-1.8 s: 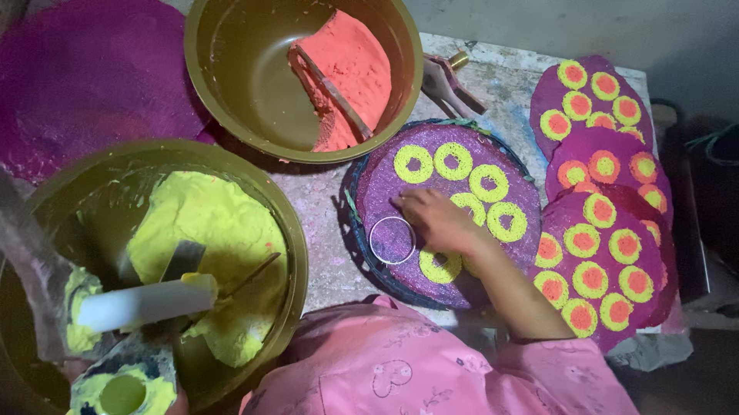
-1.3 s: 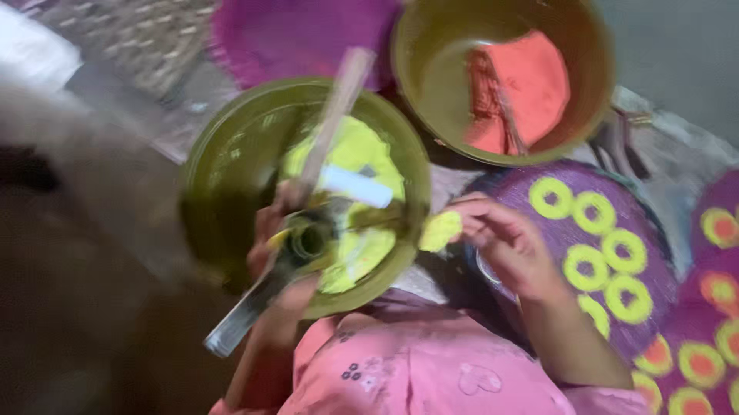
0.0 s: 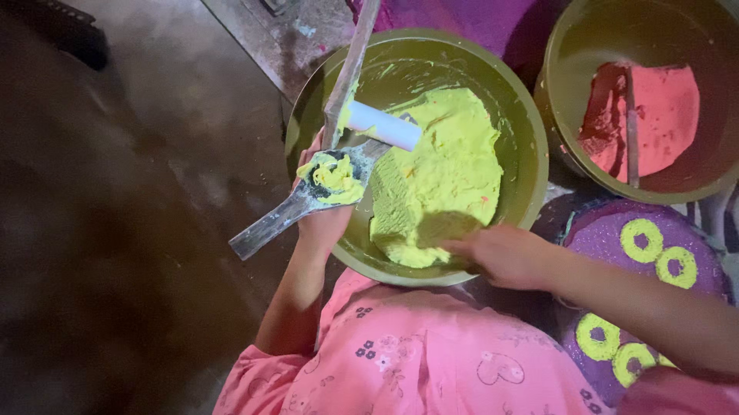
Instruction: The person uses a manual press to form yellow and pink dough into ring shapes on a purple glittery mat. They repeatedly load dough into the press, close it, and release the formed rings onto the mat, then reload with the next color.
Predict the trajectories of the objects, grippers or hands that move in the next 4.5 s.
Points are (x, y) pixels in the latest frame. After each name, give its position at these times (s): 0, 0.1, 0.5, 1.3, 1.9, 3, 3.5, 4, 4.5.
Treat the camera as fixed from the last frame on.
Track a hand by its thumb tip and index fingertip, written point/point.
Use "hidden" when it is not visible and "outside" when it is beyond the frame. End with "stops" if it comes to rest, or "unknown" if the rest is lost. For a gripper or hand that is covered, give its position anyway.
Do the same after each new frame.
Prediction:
wooden dough press with brass nozzle: (333, 165) (334, 166) (399, 175) (373, 138) (365, 92) (331, 60) (467, 187) (514, 324) (668, 344)
flat wooden stick with yellow dough: (445, 243) (448, 260) (456, 180) (453, 171) (429, 111) (432, 98) (430, 140) (428, 177) (428, 177)
left hand: (357, 177)/(337, 144) (359, 178)/(341, 144) (402, 200)/(392, 141) (377, 158)/(371, 113) (378, 125)/(354, 63) (349, 115)/(350, 89) (433, 236)/(458, 205) (493, 325)/(512, 288) (602, 326)/(643, 293)
right hand: (484, 269)/(436, 241) (506, 274)/(458, 248) (492, 196)/(483, 178) (488, 195)/(478, 174) (455, 164)/(441, 137) (456, 123)/(443, 103) (563, 165)/(607, 54) (556, 354)/(584, 351) outside/(638, 388)

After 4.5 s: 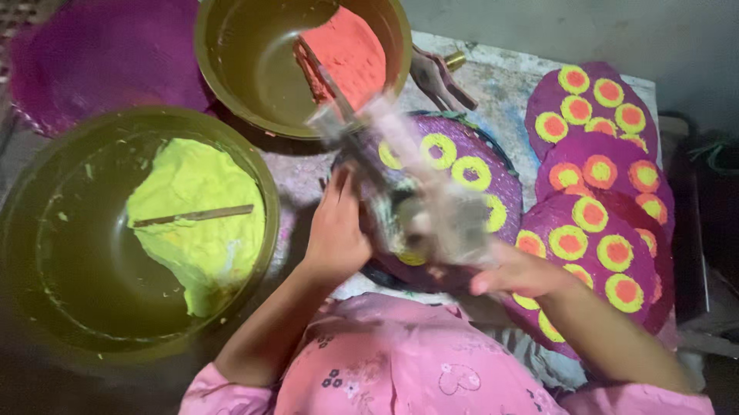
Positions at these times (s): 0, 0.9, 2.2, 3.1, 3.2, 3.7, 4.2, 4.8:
wooden dough press with brass nozzle: (421, 207) (594, 225) (432, 166) (518, 146) (545, 152) (576, 191) (576, 187) (542, 169)
white plastic guide ring: (376, 205) (401, 196) (405, 190) (405, 186) (404, 187) (407, 187) (240, 164) (188, 196)
left hand: (376, 230)/(369, 186) (387, 186)/(379, 180) (358, 121)/(364, 121) (402, 175)/(391, 144) (411, 207)/(383, 156) (412, 215)/(387, 160) (270, 201)/(256, 193) (241, 219)/(239, 218)
right hand: (478, 288)/(440, 254) (572, 285)/(539, 239) (464, 174)/(481, 208) (562, 175)/(540, 200) (594, 185)/(549, 199) (618, 235)/(551, 214) (614, 231)/(560, 207) (580, 206)/(525, 199)

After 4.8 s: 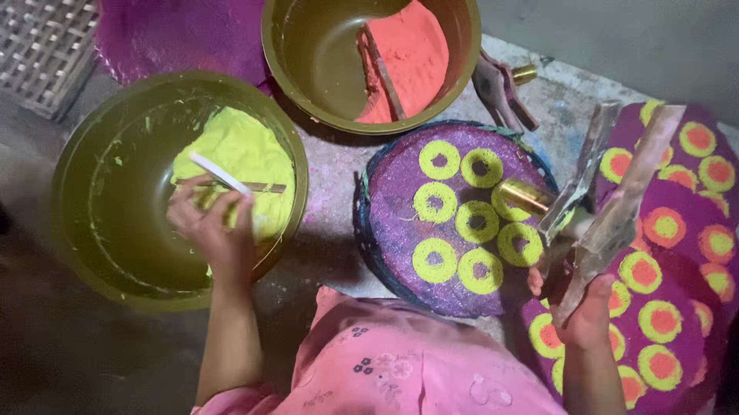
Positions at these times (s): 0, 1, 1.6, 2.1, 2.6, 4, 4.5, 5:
wooden dough press with brass nozzle: (587, 228) (598, 260) (608, 260) (585, 239) (578, 246) (516, 239) (588, 266) (625, 277)
white plastic guide ring: (221, 174) (374, 228) (374, 228) (374, 228) (374, 228) (374, 228) (372, 225) (415, 204)
left hand: (265, 205)/(263, 204) (445, 229)/(433, 188) (400, 195)/(409, 184) (435, 216)/(449, 203) (299, 196)/(284, 163) (480, 296)/(472, 290) (367, 216)/(360, 201) (419, 231)/(418, 219)
right hand: (619, 281)/(559, 254) (620, 320)/(565, 289) (626, 318)/(570, 274) (613, 293)/(541, 259) (555, 297)/(537, 301) (513, 313)/(488, 315) (572, 296)/(536, 311) (614, 317)/(556, 314)

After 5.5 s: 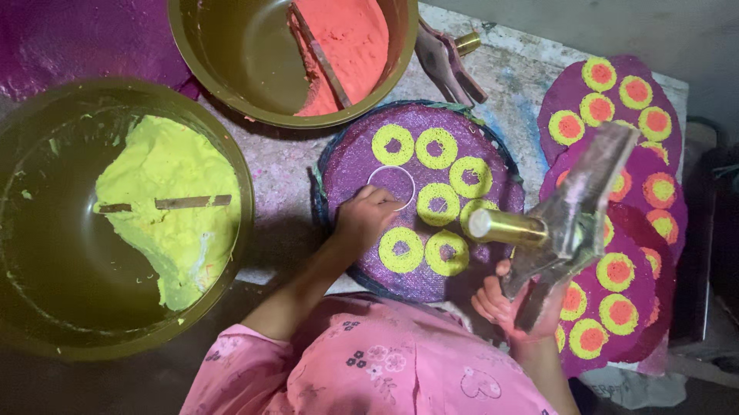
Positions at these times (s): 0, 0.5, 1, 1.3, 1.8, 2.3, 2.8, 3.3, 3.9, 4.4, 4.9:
wooden dough press with brass nozzle: (560, 231) (441, 190) (404, 172) (417, 156) (400, 170) (427, 159) (478, 143) (544, 194) (525, 208) (304, 345) (84, 176)
white plastic guide ring: (390, 188) (391, 188) (391, 188) (391, 188) (391, 188) (391, 188) (392, 187) (373, 209) (360, 223) (349, 208) (349, 208)
left hand: (395, 221)/(403, 205) (329, 109)/(378, 115) (304, 116)/(332, 131) (322, 101)/(345, 118) (313, 114)/(332, 130) (371, 124)/(405, 139) (387, 197)/(363, 143) (380, 243)/(344, 175) (372, 254)/(345, 187) (301, 350)/(317, 311) outside
right hand: (577, 268)/(501, 270) (484, 196)/(469, 233) (434, 176)/(458, 213) (443, 167)/(461, 180) (430, 174)/(445, 193) (458, 173)/(466, 181) (502, 176)/(479, 179) (555, 238)/(517, 221) (516, 251)/(496, 246) (361, 345)/(337, 278) (194, 145)/(221, 201)

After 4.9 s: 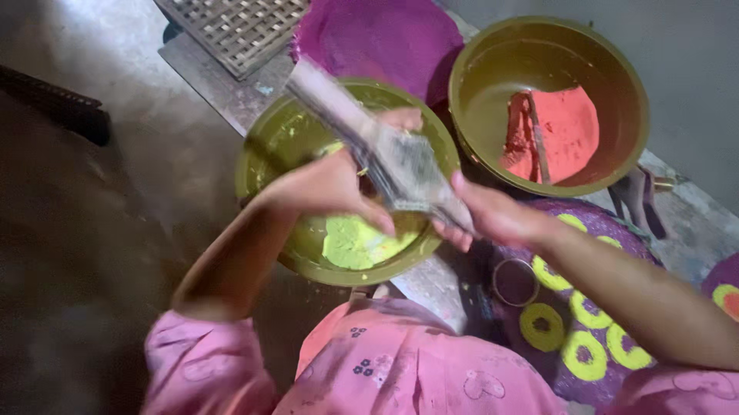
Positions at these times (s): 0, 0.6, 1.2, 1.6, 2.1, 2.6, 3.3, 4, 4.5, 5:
wooden dough press with brass nozzle: (402, 171) (384, 110) (345, 185) (353, 280) (358, 214) (356, 215) (350, 211) (351, 204) (303, 204) (292, 209)
left hand: (374, 158)/(400, 113) (333, 38)/(345, 65) (354, 196)/(358, 178) (347, 266)/(368, 258) (333, 249)/(361, 236) (343, 267)/(351, 265) (337, 259)/(348, 248) (345, 248)/(357, 230) (302, 181)/(290, 153) (293, 189)/(273, 160)
right hand: (455, 180)/(437, 226) (408, 114)/(427, 146) (383, 209)/(398, 170) (402, 282)/(412, 269) (456, 176)/(446, 168) (446, 223)/(407, 238) (455, 218)/(399, 220) (430, 226)/(394, 225) (419, 191)/(418, 178) (389, 195)/(389, 191)

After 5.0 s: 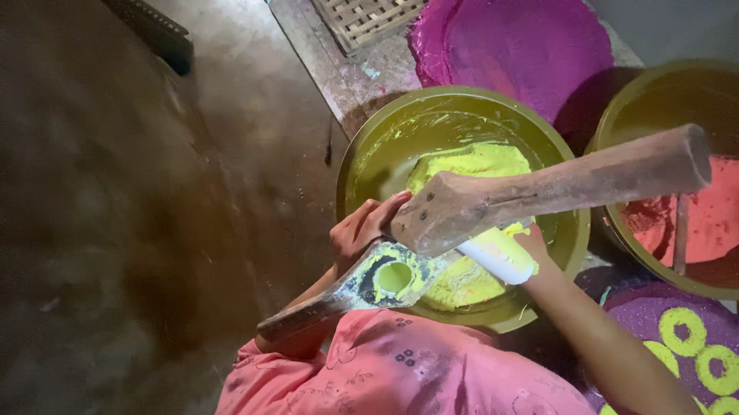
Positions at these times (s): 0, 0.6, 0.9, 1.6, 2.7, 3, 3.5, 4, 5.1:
wooden dough press with brass nozzle: (404, 254) (378, 223) (376, 220) (439, 236) (411, 152) (451, 217) (438, 210) (414, 161) (374, 171)
flat wooden stick with yellow dough: hidden (438, 244) (460, 280) (468, 245) (451, 227) (476, 234) (479, 235) (487, 185) (524, 265)
left hand: (407, 227)/(399, 193) (397, 215)/(375, 180) (397, 217)/(375, 179) (460, 272)/(469, 223) (418, 173)/(395, 112) (459, 242)/(475, 194) (442, 227)/(456, 181) (429, 184)/(405, 119) (393, 203)/(390, 164)
right hand: (484, 229)/(481, 222) (464, 259)/(464, 258) (475, 299)/(467, 293) (488, 281)/(485, 266) (493, 254)/(484, 227) (502, 261)/(504, 246) (530, 273)/(525, 252) (519, 230)/(514, 206) (456, 191)/(445, 169)

